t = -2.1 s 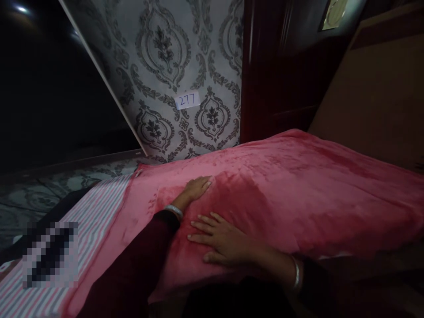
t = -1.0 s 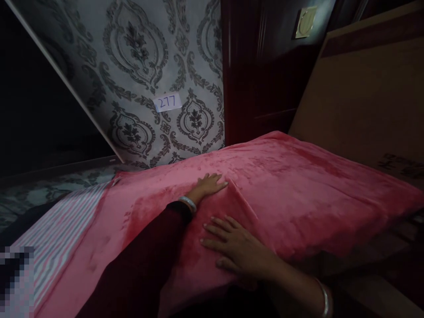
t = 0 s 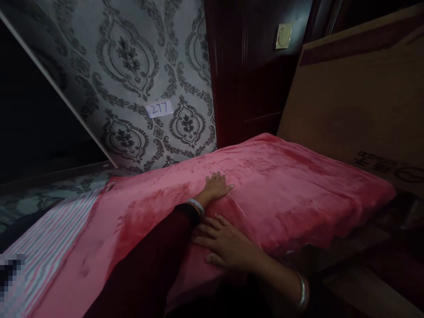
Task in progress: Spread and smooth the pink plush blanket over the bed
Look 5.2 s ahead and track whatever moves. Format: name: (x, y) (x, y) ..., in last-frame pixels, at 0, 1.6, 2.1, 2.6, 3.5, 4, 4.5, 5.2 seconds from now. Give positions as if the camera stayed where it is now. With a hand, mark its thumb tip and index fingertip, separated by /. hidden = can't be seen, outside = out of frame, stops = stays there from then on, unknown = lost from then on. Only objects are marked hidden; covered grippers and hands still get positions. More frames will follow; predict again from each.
folded pink plush blanket: (182, 234) (182, 234) (165, 208) (128, 153) (180, 222) stops
left hand: (234, 186)/(225, 176) (148, 202)/(146, 200) unknown
right hand: (202, 265)/(189, 240) (209, 184)/(212, 177) unknown

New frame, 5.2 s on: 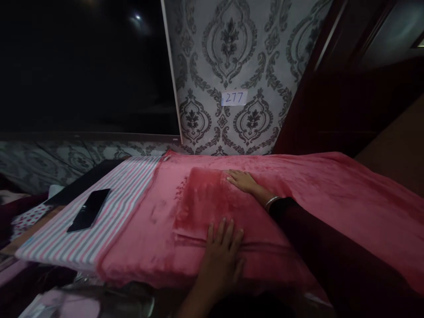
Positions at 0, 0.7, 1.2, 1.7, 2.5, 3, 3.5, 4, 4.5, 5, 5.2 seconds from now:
left hand: (239, 257)/(244, 231) (215, 251)/(220, 226) (217, 250)/(219, 225) (211, 243)/(215, 222) (276, 190)/(278, 179) (279, 173)/(274, 168) (256, 209)/(256, 189) (240, 217)/(241, 197) (204, 222)/(204, 203) (182, 230)/(192, 212) (179, 232)/(190, 215)
right hand: (227, 178)/(226, 172) (194, 187)/(190, 179) (195, 175)/(195, 168) (258, 193)/(256, 180) (260, 218)/(259, 200) (263, 217)/(260, 198) (264, 216)/(260, 199) (271, 215)/(264, 201) (281, 245)/(275, 217) (308, 245)/(291, 220) (311, 247)/(293, 223)

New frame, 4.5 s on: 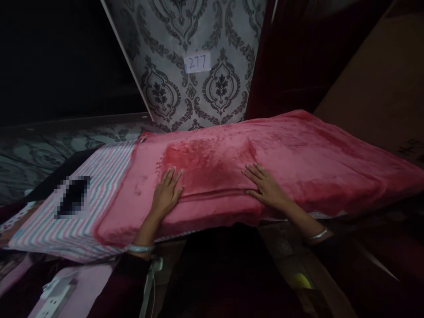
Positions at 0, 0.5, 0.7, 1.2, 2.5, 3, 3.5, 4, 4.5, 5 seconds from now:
left hand: (182, 187)/(181, 172) (163, 197)/(170, 181) (160, 199)/(169, 184) (205, 196)/(207, 179) (218, 178)/(213, 163) (216, 176)/(213, 162) (190, 173)/(185, 161) (188, 172)/(184, 161) (192, 151)/(187, 143) (193, 151)/(186, 145)
right hand: (245, 190)/(240, 171) (263, 186)/(251, 170) (265, 186)/(253, 172) (225, 188)/(218, 175) (229, 174)/(230, 161) (231, 173)/(230, 162) (208, 173)/(208, 160) (211, 170)/(208, 159) (223, 147)/(224, 138) (222, 148)/(224, 141)

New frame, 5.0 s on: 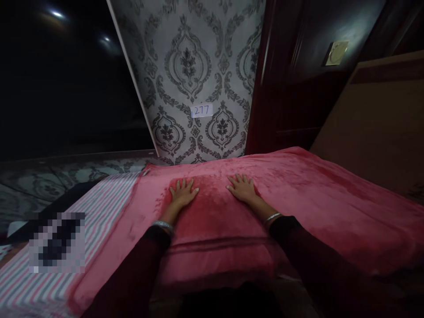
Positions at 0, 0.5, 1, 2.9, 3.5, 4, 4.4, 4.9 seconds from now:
folded pink plush blanket: (215, 212) (215, 212) (215, 212) (218, 210) (217, 212) (217, 212) (215, 211) (219, 189)
left hand: (197, 188)/(190, 180) (210, 188)/(208, 181) (209, 187)/(207, 178) (171, 219)/(162, 206) (218, 225)/(216, 207) (203, 239)/(201, 216) (166, 240)/(174, 223) (131, 152)/(135, 145)
right hand: (227, 185)/(228, 177) (213, 188)/(211, 179) (228, 183)/(230, 175) (265, 209)/(268, 196) (224, 221)/(221, 206) (237, 236)/(232, 213) (275, 232)/(258, 214) (302, 144)/(297, 129)

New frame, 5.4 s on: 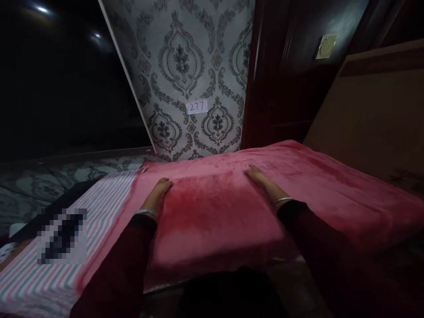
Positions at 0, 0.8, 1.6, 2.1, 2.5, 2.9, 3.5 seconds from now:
folded pink plush blanket: (215, 219) (219, 215) (216, 215) (209, 180) (222, 207) (223, 211) (220, 217)
left hand: (179, 175)/(175, 176) (198, 186)/(194, 178) (177, 188)/(168, 188) (162, 160)/(157, 158) (175, 235)/(172, 224) (174, 250)/(172, 237) (185, 246)/(171, 221)

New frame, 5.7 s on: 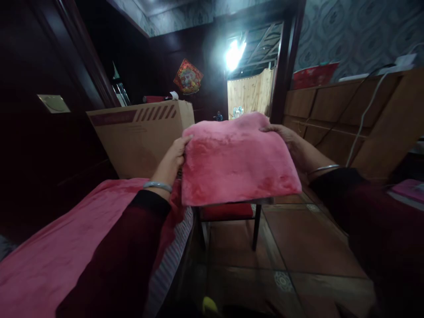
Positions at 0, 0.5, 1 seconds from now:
folded pink plush blanket: (237, 161) (238, 174) (239, 177)
left hand: (197, 136)/(197, 139) (203, 153)/(198, 149) (222, 144)/(217, 136)
right hand: (266, 132)/(260, 138) (257, 149)/(253, 143) (237, 138)/(234, 133)

